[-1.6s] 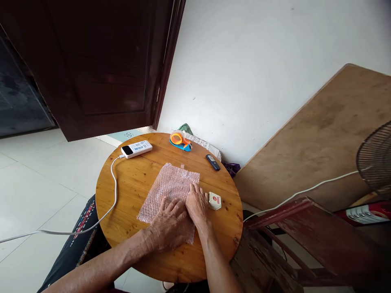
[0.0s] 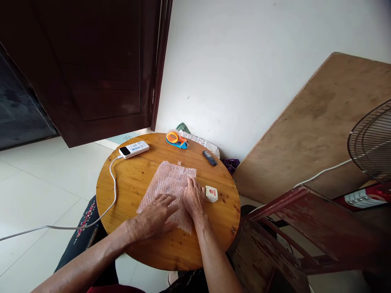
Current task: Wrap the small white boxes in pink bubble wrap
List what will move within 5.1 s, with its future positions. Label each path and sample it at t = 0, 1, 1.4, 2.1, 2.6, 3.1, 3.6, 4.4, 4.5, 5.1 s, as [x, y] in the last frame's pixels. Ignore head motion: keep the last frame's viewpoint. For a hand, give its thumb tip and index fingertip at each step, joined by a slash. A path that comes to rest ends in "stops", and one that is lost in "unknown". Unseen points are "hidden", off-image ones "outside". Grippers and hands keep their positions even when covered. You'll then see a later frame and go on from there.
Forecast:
pink bubble wrap sheet: [169, 191] [168, 192] [165, 194] [167, 193] [170, 197] [172, 193] [177, 183] [174, 186] [174, 186] [172, 183]
small white box with red logo: [211, 194] [210, 193] [171, 187] [174, 189] [174, 190] [173, 191] [175, 190] [174, 194] [174, 194] hidden
left hand: [173, 223]/[179, 209] [183, 231]/[188, 214] [183, 230]/[189, 211] [178, 224]/[178, 222] [153, 216]/[159, 214] [159, 206]/[162, 209] [170, 183]/[171, 183] [171, 188]/[171, 190] [171, 188]/[170, 190] [160, 185]/[159, 186]
right hand: [188, 187]/[187, 178] [212, 200]/[209, 186] [175, 195]/[172, 178] [178, 195]/[176, 183] [177, 198]/[176, 185] [175, 199]/[175, 185] [183, 190]/[184, 188] [186, 189]/[186, 191] [190, 185]/[190, 186] [175, 195]/[169, 193]

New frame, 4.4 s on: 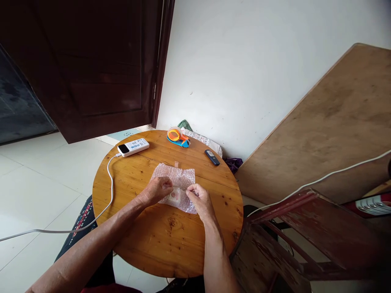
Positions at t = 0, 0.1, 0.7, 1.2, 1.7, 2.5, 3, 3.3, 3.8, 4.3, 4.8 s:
pink bubble wrap sheet: [175, 186] [175, 186] [173, 183] [171, 181] [179, 180] [184, 189] [183, 187] [181, 187] [179, 183] stops
left hand: [172, 189]/[171, 190] [171, 188]/[171, 190] [160, 185]/[160, 186] [154, 191]/[152, 191] [171, 189]/[170, 192] [171, 207]/[180, 197] [173, 203]/[181, 196] [174, 202]/[181, 197] [177, 201]/[182, 197] [174, 203]/[177, 200] [175, 197]/[175, 196]
right hand: [187, 191]/[187, 192] [192, 187]/[192, 188] [175, 197]/[169, 194] [169, 201]/[167, 194] [173, 199]/[170, 189] [194, 197]/[200, 188] [187, 194]/[193, 185] [188, 193]/[191, 185] [183, 189]/[184, 183] [180, 201]/[178, 184] [179, 206]/[177, 183]

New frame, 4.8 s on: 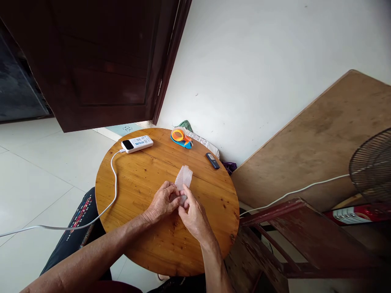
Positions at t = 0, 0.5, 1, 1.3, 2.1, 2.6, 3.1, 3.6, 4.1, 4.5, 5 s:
pink bubble wrap sheet: [183, 184] [184, 182] [185, 184] [184, 186] [184, 187] [184, 186] [185, 184] [184, 184] [183, 185] [185, 184] [179, 196]
left hand: [178, 198]/[178, 197] [181, 197]/[179, 199] [181, 200]/[178, 199] [180, 200]/[181, 199] [180, 201]/[186, 194] [180, 202]/[186, 194] [180, 204]/[192, 192] [181, 203]/[190, 192] [181, 201]/[189, 192] [180, 199]/[184, 192] [181, 198]/[182, 185]
right hand: [182, 207]/[181, 184] [184, 204]/[184, 185] [191, 200]/[189, 184] [192, 186]/[181, 178] [192, 179]/[192, 171] [188, 175]/[192, 171] [188, 173]/[189, 175] [186, 172]/[187, 175] [184, 170]/[185, 173] [190, 172]/[186, 172] [183, 197]/[176, 196]

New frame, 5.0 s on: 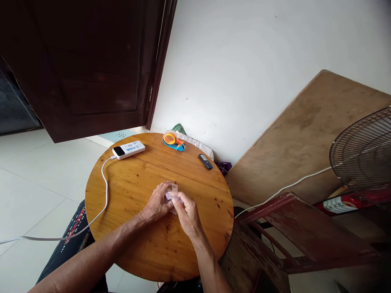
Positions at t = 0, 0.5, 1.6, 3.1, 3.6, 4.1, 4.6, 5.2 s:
pink bubble wrap sheet: [172, 198] [172, 201] [173, 202] [171, 204] [169, 205] [168, 205] [168, 205] [171, 201]
left hand: [174, 200]/[175, 187] [171, 204]/[173, 196] [172, 208]/[178, 196] [171, 195]/[172, 196] [168, 196]/[168, 198] [163, 195]/[163, 196] [165, 192]/[163, 194] [171, 194]/[171, 191]
right hand: [174, 199]/[168, 198] [173, 207]/[168, 201] [176, 209]/[170, 209] [171, 207]/[174, 188] [169, 208]/[175, 188] [172, 204]/[177, 188] [172, 205]/[176, 190] [176, 203]/[182, 189]

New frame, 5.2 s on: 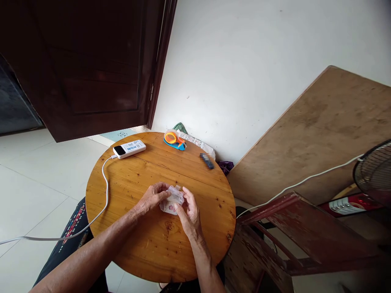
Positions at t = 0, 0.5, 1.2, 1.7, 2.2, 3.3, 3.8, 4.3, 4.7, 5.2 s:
left hand: [171, 193]/[172, 191] [171, 195]/[171, 194] [172, 200]/[173, 195] [175, 204]/[175, 195] stops
right hand: [176, 203]/[183, 188] [175, 205]/[178, 190] [175, 205]/[177, 194] [177, 205]/[178, 194] [177, 205]/[177, 195] [177, 204]/[177, 195] [177, 204]/[177, 195] [177, 204]/[177, 195] [177, 206]/[177, 200] [179, 202]/[177, 198]

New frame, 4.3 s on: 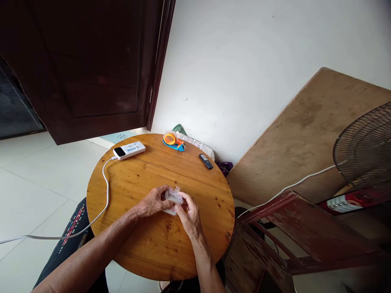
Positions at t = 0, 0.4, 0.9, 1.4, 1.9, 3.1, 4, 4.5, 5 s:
left hand: [175, 204]/[175, 196] [174, 204]/[174, 198] [173, 204]/[175, 197] [175, 205]/[177, 196] [171, 206]/[176, 196] [173, 201]/[172, 198] [168, 198]/[171, 191] [167, 193]/[168, 188] [166, 193]/[168, 186]
right hand: [176, 203]/[176, 194] [176, 205]/[176, 199] [178, 202]/[177, 198] [175, 197]/[173, 197] [178, 194]/[175, 196] [177, 194]/[172, 195] [176, 194]/[170, 192] [173, 200]/[169, 194] [173, 199]/[167, 198]

